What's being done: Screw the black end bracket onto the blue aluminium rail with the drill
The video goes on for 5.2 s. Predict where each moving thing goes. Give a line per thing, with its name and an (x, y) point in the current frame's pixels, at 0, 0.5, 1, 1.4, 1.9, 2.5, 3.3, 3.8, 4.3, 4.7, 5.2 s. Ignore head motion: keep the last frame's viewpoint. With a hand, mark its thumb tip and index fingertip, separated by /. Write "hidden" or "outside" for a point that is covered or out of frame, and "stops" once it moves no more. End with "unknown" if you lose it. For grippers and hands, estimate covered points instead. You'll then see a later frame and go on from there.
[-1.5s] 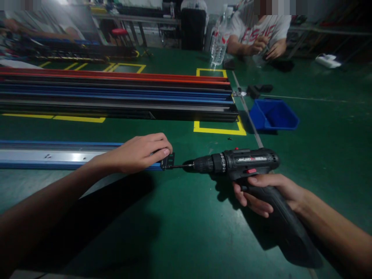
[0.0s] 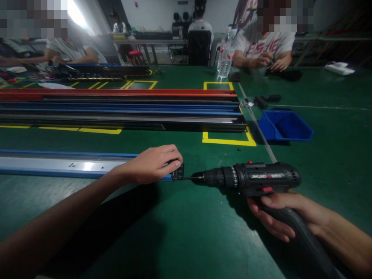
black cordless drill: (267, 188) (266, 188) (265, 186) (264, 185) stops
right hand: (265, 201)/(256, 211) (264, 201)/(252, 210) (263, 198)/(250, 207) (261, 197)/(249, 207) (260, 195)/(249, 207) (262, 195)/(248, 204) stops

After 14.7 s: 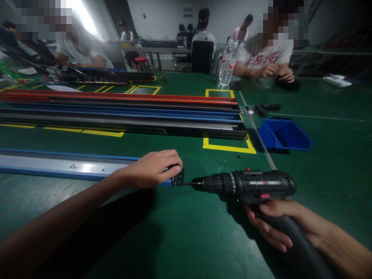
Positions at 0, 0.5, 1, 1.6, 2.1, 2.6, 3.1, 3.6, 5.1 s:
right hand: (262, 208)/(253, 219) (263, 209)/(254, 220) (263, 210)/(252, 219) (261, 206)/(249, 217) (261, 203)/(249, 215) (261, 203)/(248, 213) (261, 205)/(249, 215) stops

